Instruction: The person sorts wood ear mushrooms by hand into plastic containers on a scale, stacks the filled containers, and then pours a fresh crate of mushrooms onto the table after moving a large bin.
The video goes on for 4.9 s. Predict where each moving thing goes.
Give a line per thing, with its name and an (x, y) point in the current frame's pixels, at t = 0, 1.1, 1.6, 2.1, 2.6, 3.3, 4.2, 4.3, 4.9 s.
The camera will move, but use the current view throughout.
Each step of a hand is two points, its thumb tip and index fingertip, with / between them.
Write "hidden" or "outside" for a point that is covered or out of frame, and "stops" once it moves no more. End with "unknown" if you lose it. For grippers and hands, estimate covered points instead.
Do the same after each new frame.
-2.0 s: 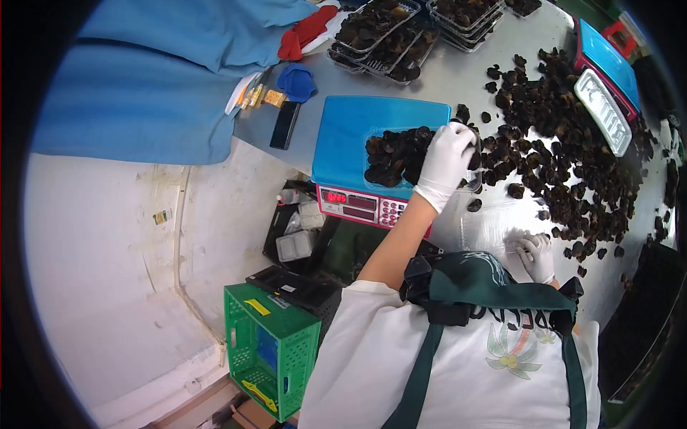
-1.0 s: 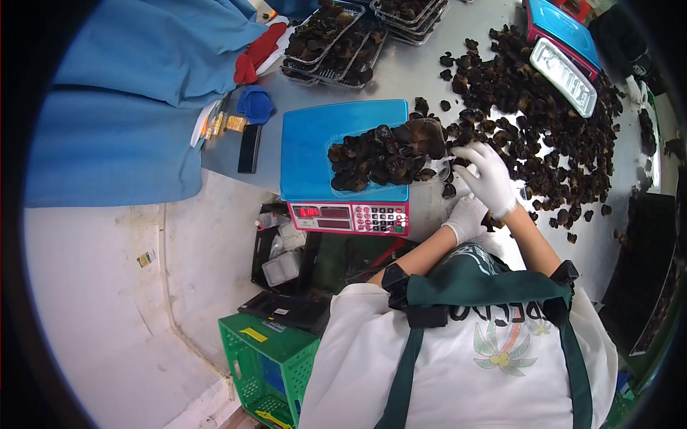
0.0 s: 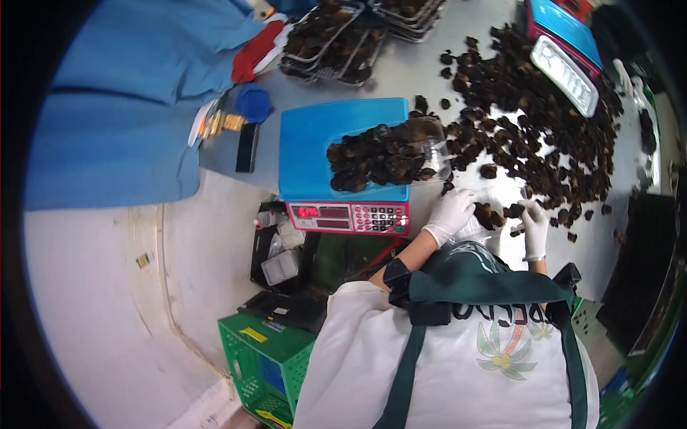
clear plastic tray: (491, 218) (500, 214) (539, 205) (539, 205) (539, 205) (539, 205) (500, 210) stops
handful of wood ear mushrooms: hidden hidden (540, 162) (531, 153) (541, 158) (510, 211) (497, 209) stops
left hand: (471, 206)/(471, 194) (469, 215)/(453, 177) (508, 187)/(500, 145) (516, 163)/(519, 121) (542, 175)/(546, 143) (474, 213)/(468, 203) (452, 204)/(453, 205) (453, 210)/(451, 201) (323, 170)/(322, 161)
right hand: (523, 209)/(519, 202) (517, 228)/(512, 225) (557, 204)/(578, 197) (539, 168)/(563, 151) (542, 166)/(547, 139) (564, 210)/(569, 198) (535, 213)/(534, 205) (532, 216)/(537, 206) (439, 169)/(443, 147)

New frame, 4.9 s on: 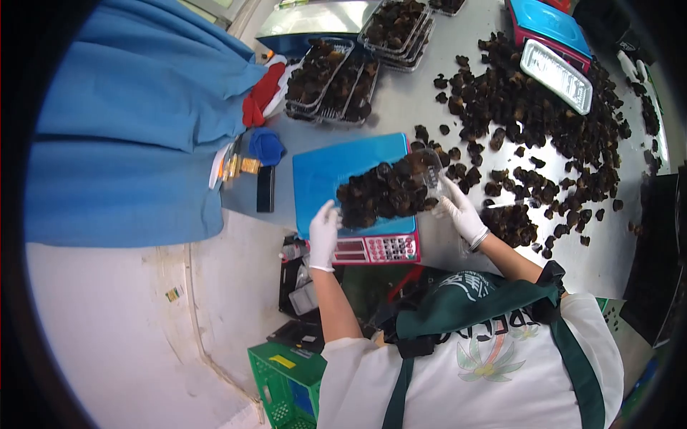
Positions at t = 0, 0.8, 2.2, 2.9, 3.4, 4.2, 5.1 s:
clear plastic tray: (390, 190) (387, 20) stops
clear plastic tray: (508, 225) (508, 225) (503, 217) (383, 187) stops
handful of wood ear mushrooms: (509, 225) (509, 225) (502, 219) (380, 186) stops
left hand: (335, 210)/(333, 200) (364, 45)/(362, 46) (460, 219)/(455, 223) (358, 210)/(350, 202) (448, 195)/(420, 190) (551, 155)/(544, 127) (543, 132)/(539, 99)
right hand: (440, 197)/(443, 175) outside (542, 221)/(543, 210) (441, 128)/(434, 118) (422, 143)/(414, 134) (596, 187)/(608, 169) (576, 108)/(576, 107)

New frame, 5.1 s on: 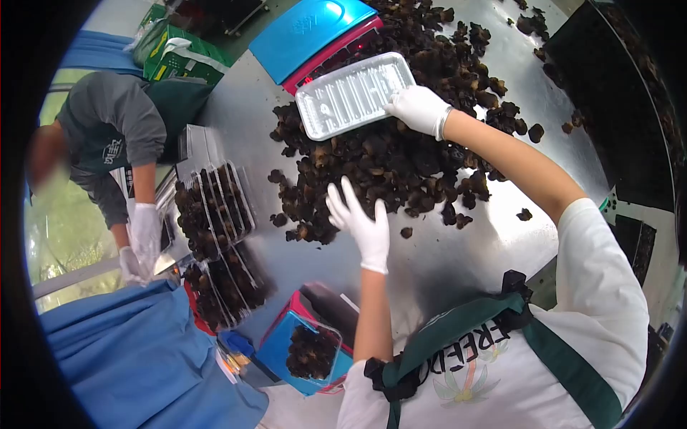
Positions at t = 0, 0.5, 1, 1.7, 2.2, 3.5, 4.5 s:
clear plastic tray: (355, 95) (357, 96) (388, 189) (446, 270) (446, 270) (446, 270) (450, 281)
handful of wood ear mushrooms: hidden hidden hidden (385, 169) (403, 224) (444, 284) (451, 289)
right hand: (398, 115)/(398, 111) (400, 116)/(401, 113) (455, 222)/(445, 221) (416, 173)/(403, 120) (420, 236)/(408, 204) (481, 303)/(481, 291) (474, 281)/(474, 272)

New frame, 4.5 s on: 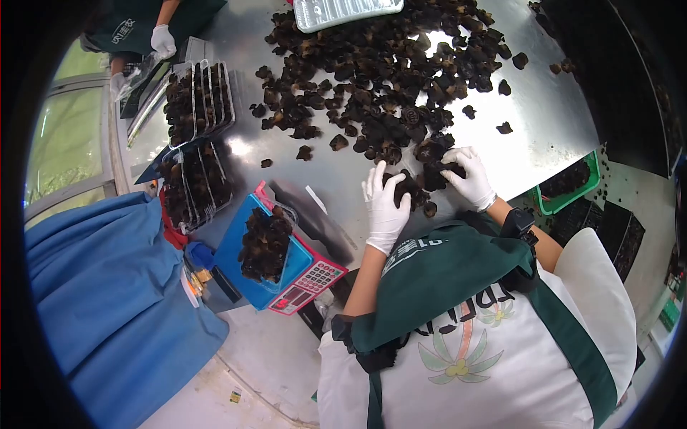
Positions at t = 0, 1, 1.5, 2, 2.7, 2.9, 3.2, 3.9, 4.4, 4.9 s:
clear plastic tray: (266, 248) (266, 248) (266, 248) (266, 248) (266, 248) (268, 244) (249, 225) (178, 140) (216, 133) (213, 127)
clear plastic tray: (422, 178) (420, 178) (391, 157) (416, 179) (407, 179) stops
handful of wood ear mushrooms: (265, 246) (265, 246) (265, 246) (265, 246) (265, 246) (266, 245) (248, 227) (177, 141) (214, 131) (212, 125)
handful of wood ear mushrooms: (422, 178) (420, 178) (392, 160) (416, 180) stops
left hand: (403, 195)/(401, 177) (386, 203)/(383, 195) (349, 201)/(343, 193) (376, 210)/(371, 202) (253, 300)/(248, 297) (257, 281)/(252, 275) (244, 267)/(241, 260) (179, 188)/(179, 188) (208, 179)/(208, 178) (201, 175)/(201, 173)
right hand: (448, 173)/(448, 160) (468, 156)/(465, 145) (448, 136)/(442, 121) (468, 160)/(467, 150) (307, 219)/(289, 200) (294, 207)/(284, 191) (274, 181)/(262, 169) (187, 80)/(184, 75) (230, 75)/(228, 71) (232, 69)/(229, 67)

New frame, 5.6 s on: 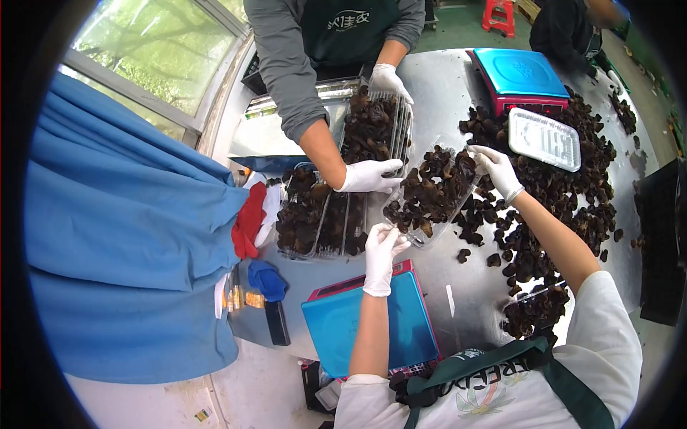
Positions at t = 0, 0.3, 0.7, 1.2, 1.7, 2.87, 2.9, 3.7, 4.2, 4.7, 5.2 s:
clear plastic tray: (434, 193) (434, 194) (417, 191) (399, 173) (397, 162) stops
clear plastic tray: hidden hidden hidden hidden hidden hidden hidden hidden (546, 143) (548, 138) (545, 305)
handful of wood ear mushrooms: (434, 191) (434, 192) (417, 189) (398, 172) (397, 162) stops
left hand: (395, 230)/(392, 227) (396, 231)/(393, 229) (387, 228)/(386, 228) (382, 209)/(382, 208) (474, 267)/(475, 258) (359, 350)/(349, 345) (362, 353)/(350, 347) (519, 334)/(520, 328) (508, 307)/(509, 301) (511, 304)/(512, 300) (502, 306)/(504, 291)
right hand: (478, 157)/(470, 149) (480, 162)/(472, 154) (449, 152)/(442, 147) (417, 137)/(412, 134) (584, 248)/(580, 241) (479, 324)/(472, 310) (483, 327)/(476, 313) (539, 240)/(534, 228) (553, 167)/(555, 161) (554, 154)/(555, 152) (548, 328)/(551, 322)

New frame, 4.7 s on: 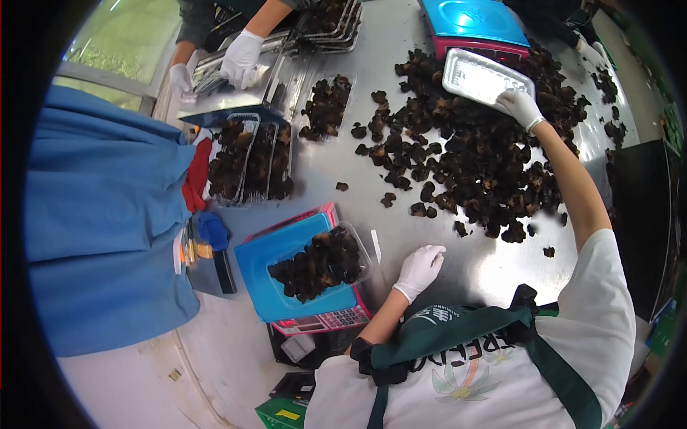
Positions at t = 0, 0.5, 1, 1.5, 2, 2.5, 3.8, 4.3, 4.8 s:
clear plastic tray: (488, 79) (480, 262) (504, 254) (504, 254) (504, 254) (504, 254) (469, 278) stops
handful of wood ear mushrooms: hidden hidden hidden (472, 153) (482, 249) (481, 273) (468, 276) stops
left hand: (440, 255)/(442, 252) (423, 256)/(422, 239) (475, 252)/(478, 225) (465, 164)/(459, 137) (465, 260)/(476, 233) (442, 278)/(437, 254) (423, 285)/(418, 274) (422, 278)/(414, 265) (424, 272)/(422, 260)
right hand: (500, 99)/(502, 98) (489, 288)/(491, 282) (512, 240)/(520, 219) (476, 166)/(484, 137) (482, 267)/(491, 234) (512, 273)/(513, 253) (513, 273)/(512, 267) (503, 121)/(503, 119) (515, 98)/(514, 97)

